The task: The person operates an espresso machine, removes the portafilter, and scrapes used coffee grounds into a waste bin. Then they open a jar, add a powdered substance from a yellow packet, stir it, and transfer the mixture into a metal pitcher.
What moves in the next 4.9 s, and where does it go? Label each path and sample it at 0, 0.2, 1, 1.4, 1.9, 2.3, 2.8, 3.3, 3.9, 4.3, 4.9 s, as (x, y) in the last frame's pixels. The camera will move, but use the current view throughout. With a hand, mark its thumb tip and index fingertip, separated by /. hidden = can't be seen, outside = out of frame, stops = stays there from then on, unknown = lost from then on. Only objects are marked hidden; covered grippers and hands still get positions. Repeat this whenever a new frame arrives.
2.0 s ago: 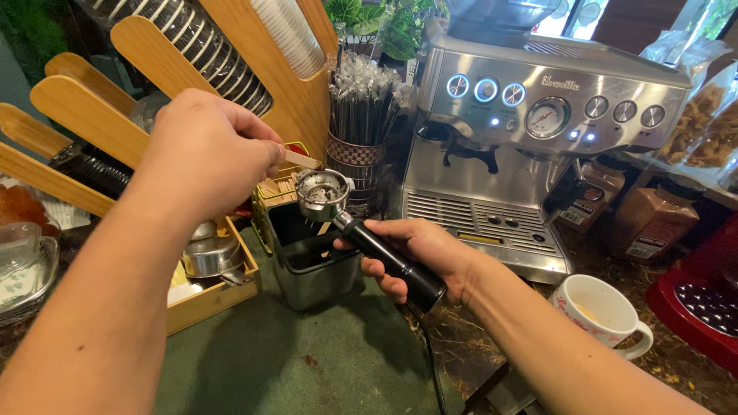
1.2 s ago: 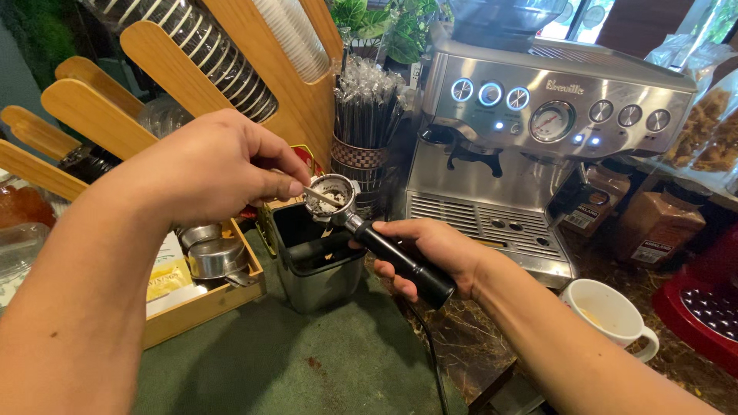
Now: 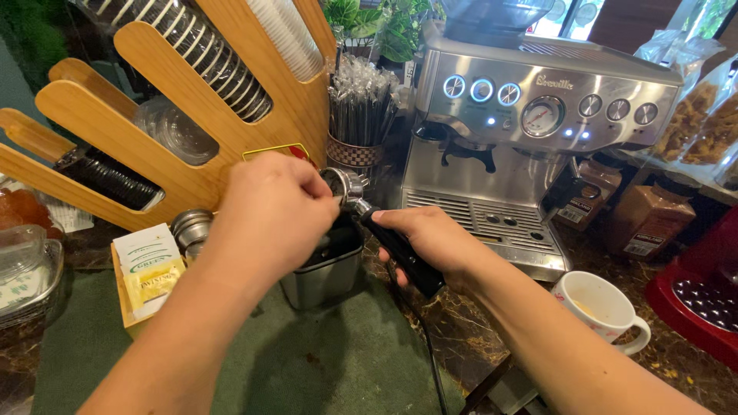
steel portafilter with black handle: (378, 228) (378, 229) (357, 206) (360, 214) (361, 216) (357, 218) (363, 231) (367, 234) (336, 237) (350, 241) (358, 263)
wooden stir stick: (328, 207) (329, 210) (294, 208) (291, 215) (286, 224) (287, 218) (285, 216) (293, 191) hidden hidden hidden
left hand: (324, 199)/(316, 197) (320, 200)/(315, 199) (275, 202)/(281, 195) (267, 219)/(271, 214) (276, 218)/(269, 211) (275, 218)/(279, 210) (269, 204)/(275, 203) (274, 202)/(274, 191) (291, 181)/(288, 180) (342, 205)/(332, 204) (358, 258)/(317, 250)
right hand: (377, 216)/(377, 238) (378, 219)/(376, 239) (364, 229)/(363, 201) (359, 240)/(360, 201) (360, 235)/(362, 200) (358, 238)/(360, 204) (366, 221)/(355, 219) (378, 221)/(356, 239) (328, 272)/(343, 225) (329, 283)/(356, 234) (593, 185)/(601, 188)

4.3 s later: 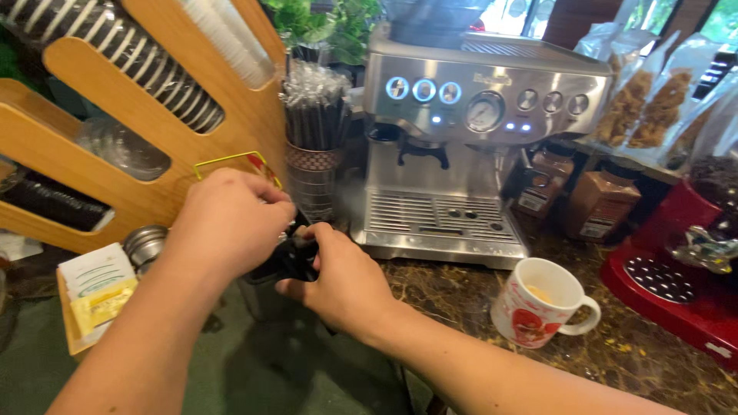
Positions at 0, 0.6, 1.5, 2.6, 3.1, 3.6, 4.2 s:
steel portafilter with black handle: (294, 248) (310, 269) (325, 248) hidden (354, 246) stops
steam wand with black loop grip: (511, 175) (511, 175) (527, 175) stops
left hand: (288, 212)/(280, 211) (313, 264)/(272, 260) (315, 275)/(269, 256) (399, 194)/(370, 186) (470, 153)/(468, 148) (411, 75)/(397, 58) (427, 78)/(399, 64)
right hand: (281, 292)/(308, 240) (538, 172)/(546, 174) (532, 178)/(539, 176) (532, 180)/(539, 176) (536, 181)/(541, 177) (540, 176)/(537, 180) (538, 174)/(537, 181)

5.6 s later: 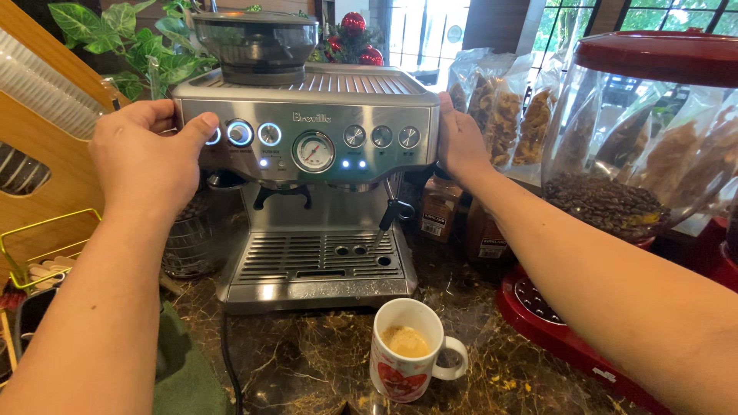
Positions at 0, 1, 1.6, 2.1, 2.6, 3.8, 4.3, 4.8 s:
left hand: (212, 122)/(184, 113) (273, 202)/(201, 132) (274, 247)/(216, 181) (300, 263)/(260, 204) (328, 289)/(306, 239) unknown
right hand: (445, 96)/(429, 137) (444, 96)/(426, 127) (443, 100)/(433, 117) (441, 99)/(426, 129) (425, 210)/(420, 207) unknown

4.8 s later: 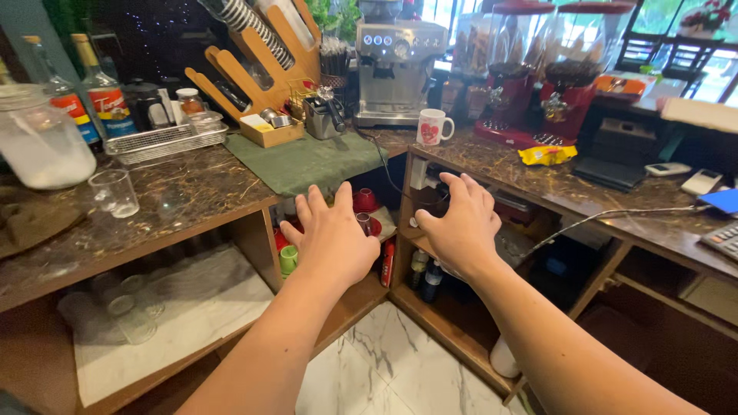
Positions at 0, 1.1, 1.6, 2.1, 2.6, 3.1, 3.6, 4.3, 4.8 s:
left hand: (368, 245)/(342, 184) outside unknown
right hand: (421, 216)/(447, 173) outside outside outside (551, 382)/(566, 308) (464, 210)/(488, 177) (444, 133)/(464, 112) (436, 91)/(451, 73) (440, 91)/(458, 76)

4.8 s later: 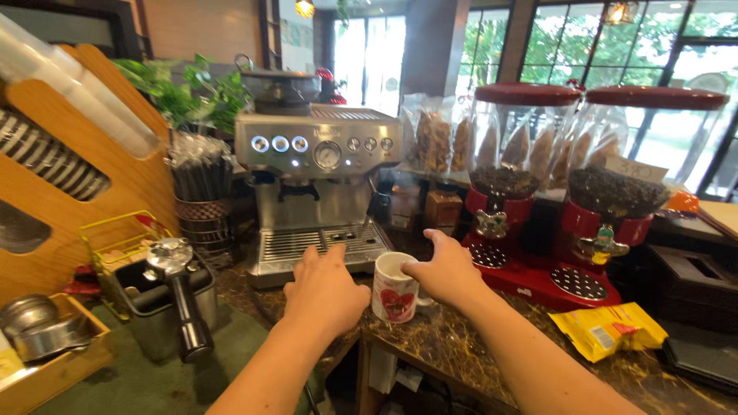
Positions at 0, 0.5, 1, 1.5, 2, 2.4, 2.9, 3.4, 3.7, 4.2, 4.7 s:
white mug with red heart print: (394, 288) (394, 288) (394, 288) (394, 288) (393, 279) (390, 273) (402, 265) (428, 255) stops
left hand: (362, 293)/(337, 248) (382, 264)/(358, 231) (373, 261)/(349, 228) (346, 255)/(318, 223) (358, 270)/(333, 237) (398, 269)/(361, 242) (380, 273)/(362, 251) (342, 260)/(321, 239) (302, 227)/(299, 242) (225, 241)/(198, 227) (245, 253)/(219, 237)
right hand: (405, 270)/(430, 231) (397, 263)/(411, 218) (383, 277)/(379, 217) (362, 267)/(354, 214) (389, 284)/(408, 228) (385, 277)/(404, 243) (392, 272)/(415, 243) (408, 255)/(448, 228) (400, 218)/(421, 191) (302, 207)/(334, 172) (294, 249)/(329, 210)

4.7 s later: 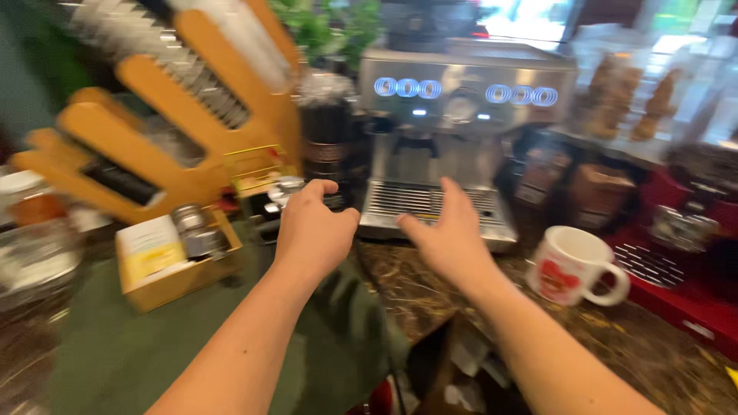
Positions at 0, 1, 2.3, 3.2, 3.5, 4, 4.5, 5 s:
white mug with red heart print: (568, 266) (570, 260) (523, 262) (523, 262) (523, 262) (518, 260) (521, 280) (521, 280)
left hand: (351, 214)/(328, 189) (488, 227)/(480, 227) (495, 258)/(484, 257) (456, 207)/(434, 193) (434, 210)/(415, 197) (428, 223)/(415, 209) (371, 224)/(350, 200) (21, 274)/outside
right hand: (403, 218)/(452, 177) (561, 264)/(590, 243) (585, 69)/(572, 93) (587, 62)/(565, 87) (574, 91)/(563, 95) (505, 267)/(535, 234) (475, 186)/(502, 152) (209, 291)/(225, 226)

